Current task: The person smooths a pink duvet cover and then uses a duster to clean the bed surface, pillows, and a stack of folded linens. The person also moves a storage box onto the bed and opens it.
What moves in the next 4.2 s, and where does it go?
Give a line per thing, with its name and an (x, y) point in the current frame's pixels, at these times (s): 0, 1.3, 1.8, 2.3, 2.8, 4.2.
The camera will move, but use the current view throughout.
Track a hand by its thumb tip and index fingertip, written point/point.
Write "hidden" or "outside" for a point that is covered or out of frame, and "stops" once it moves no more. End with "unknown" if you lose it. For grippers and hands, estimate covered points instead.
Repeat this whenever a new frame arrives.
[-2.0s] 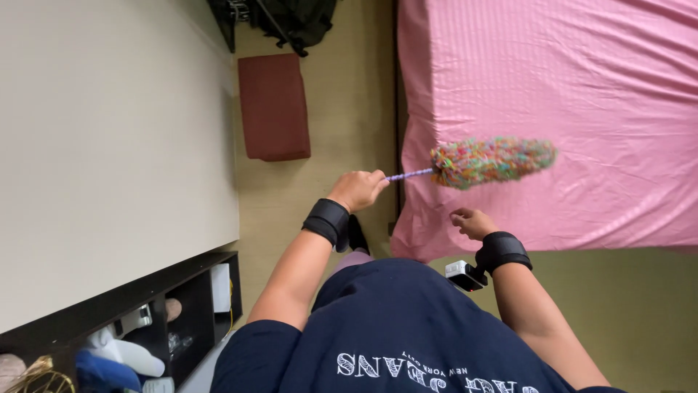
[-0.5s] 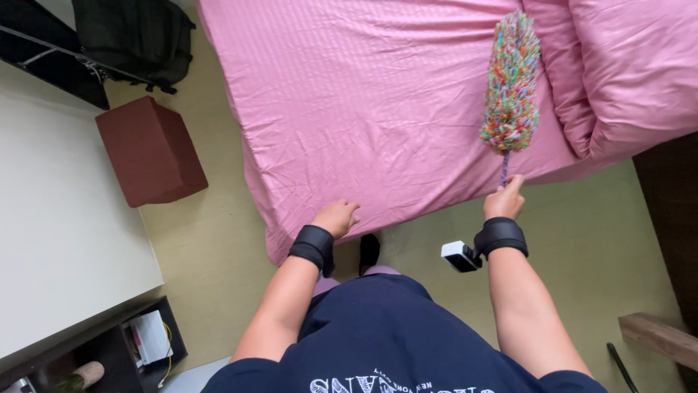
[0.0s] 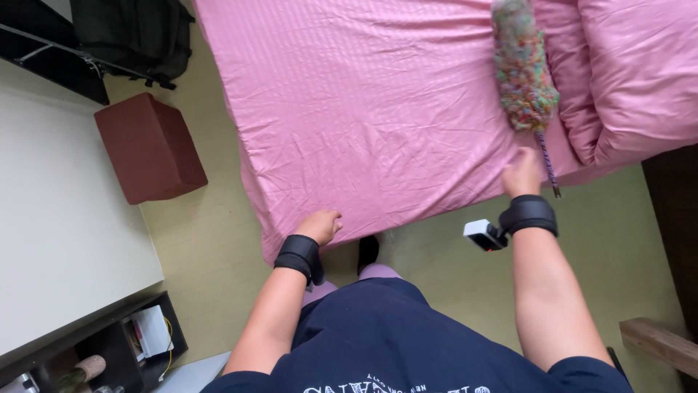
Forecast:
left hand: (341, 224)/(339, 215) (115, 265)/(120, 263) (108, 230)/(115, 233) (149, 197)/(150, 206) (173, 189)/(164, 208) (147, 192)/(150, 196)
right hand: (512, 165)/(524, 147) (201, 207)/(216, 194) (148, 147)/(172, 138) (131, 104)/(149, 95) (138, 108)/(155, 95) (108, 97)/(127, 82)

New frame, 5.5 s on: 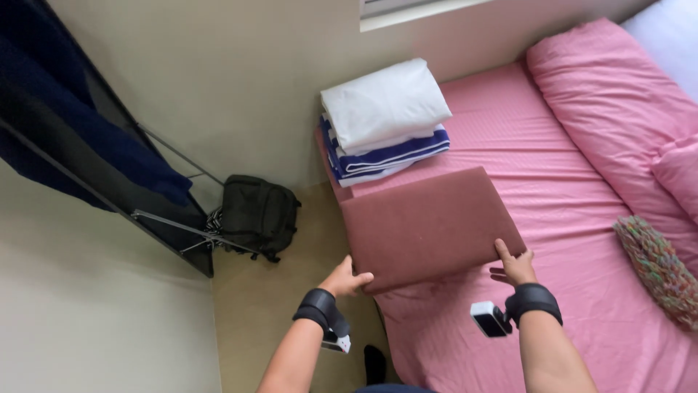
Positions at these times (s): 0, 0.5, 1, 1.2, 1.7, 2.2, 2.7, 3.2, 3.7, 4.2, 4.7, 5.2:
maroon storage box: (432, 236) (434, 230) (435, 228) (435, 228) (438, 238) (435, 237) (438, 233) (435, 190) (429, 183) stops
maroon padded box lid: (432, 228) (434, 223) (435, 222) (435, 222) (440, 233) (437, 233) (440, 231) (439, 187) (432, 182) (435, 180) (467, 169) (476, 300)
left hand: (371, 277)/(361, 256) (378, 289)/(349, 240) (344, 254)/(324, 242) (338, 243)/(322, 232) (362, 227)/(347, 205) (362, 227)/(350, 210) (366, 216)/(351, 209) (363, 169)/(349, 161) (363, 173)/(347, 158) (366, 183)/(352, 165) (367, 195)/(347, 160) (377, 300)/(368, 258)
right hand: (495, 241)/(514, 244) (477, 254)/(506, 254) (494, 252)/(518, 259) (503, 246)/(518, 255) (507, 247)/(513, 255) (498, 244)/(519, 252) (507, 240)/(510, 248) (508, 187)/(511, 192) (474, 188)/(494, 191) (477, 186)/(477, 194) (504, 192)/(519, 186) (513, 348)/(516, 350)

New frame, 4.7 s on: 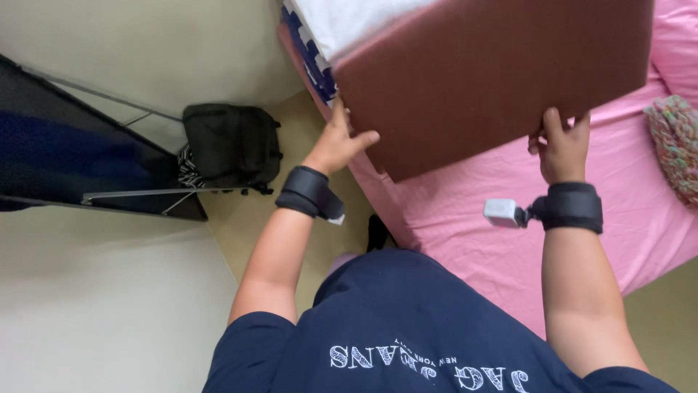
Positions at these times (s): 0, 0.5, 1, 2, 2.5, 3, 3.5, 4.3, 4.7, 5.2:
maroon padded box lid: (493, 74) (493, 220) (486, 189) stops
blue plastic pouch: hidden (485, 96) (485, 96) (485, 96) (485, 96) (485, 96) (487, 99) (484, 65) (462, 58) (430, 78)
left hand: (376, 136)/(340, 88) (397, 245)/(379, 199) (408, 231)/(401, 216) (348, 137)/(367, 117) (349, 117)/(361, 114) (461, 84)/(455, 89) (471, 115)/(483, 106) (460, 75)/(457, 77) (443, 61)/(457, 54) (418, 99)/(410, 72)
right hand: (550, 111)/(567, 97) (534, 265)/(535, 264) (500, 231)/(508, 215) (428, 146)/(432, 137) (441, 133)/(448, 128) (469, 119)/(479, 132) (467, 124)/(470, 131) (482, 113)/(498, 117) (471, 78)/(467, 44) (446, 72)/(452, 70)

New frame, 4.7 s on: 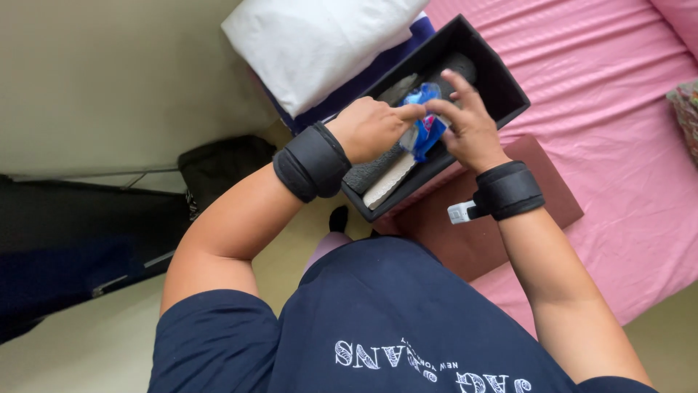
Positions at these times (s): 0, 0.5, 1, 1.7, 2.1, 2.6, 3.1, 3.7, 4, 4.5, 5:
blue plastic pouch: (423, 120) (392, 144) (369, 152) (366, 174) (369, 146) (371, 137) (387, 177) (382, 182) (380, 170) (415, 186) (460, 207)
left hand: (402, 125)/(419, 110) (382, 168)/(372, 134) (349, 157)/(353, 151) (350, 191)/(354, 144) (350, 180)/(352, 155) (357, 165)/(355, 133) (357, 173)/(360, 170) (348, 180)/(354, 179) (340, 173)/(345, 170) (356, 130)/(361, 121) (392, 133)/(394, 129)
right hand: (442, 126)/(429, 98) (410, 132)/(416, 128) (389, 168)/(395, 114) (379, 179)/(371, 150) (380, 178)/(379, 145) (382, 173)/(385, 135) (394, 177)/(395, 150) (396, 175)/(401, 151) (391, 186)/(393, 158) (423, 190)/(426, 159) (456, 212)/(469, 181)

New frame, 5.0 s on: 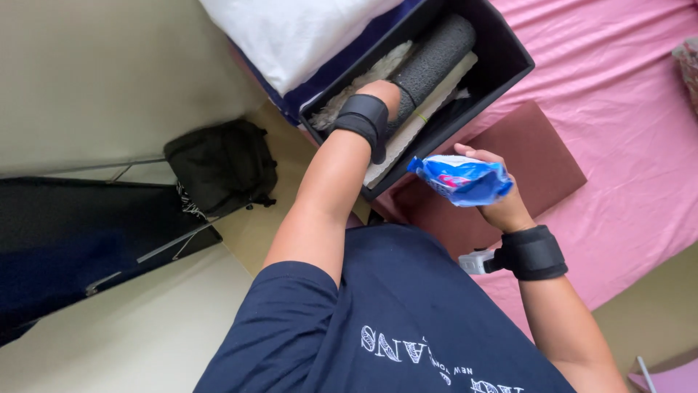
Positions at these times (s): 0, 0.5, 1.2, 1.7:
blue plastic pouch: (462, 180) (448, 167) (443, 160) (467, 152)
rolled gray mat: (411, 86) (411, 101) (411, 90) (420, 82)
left hand: (387, 108)/(389, 104) (387, 118)/(381, 117) (392, 134)/(378, 95) (391, 123)/(383, 93)
right hand: (458, 186)/(471, 153) (447, 171)/(457, 141) (442, 168)/(456, 133) (463, 163)/(478, 134)

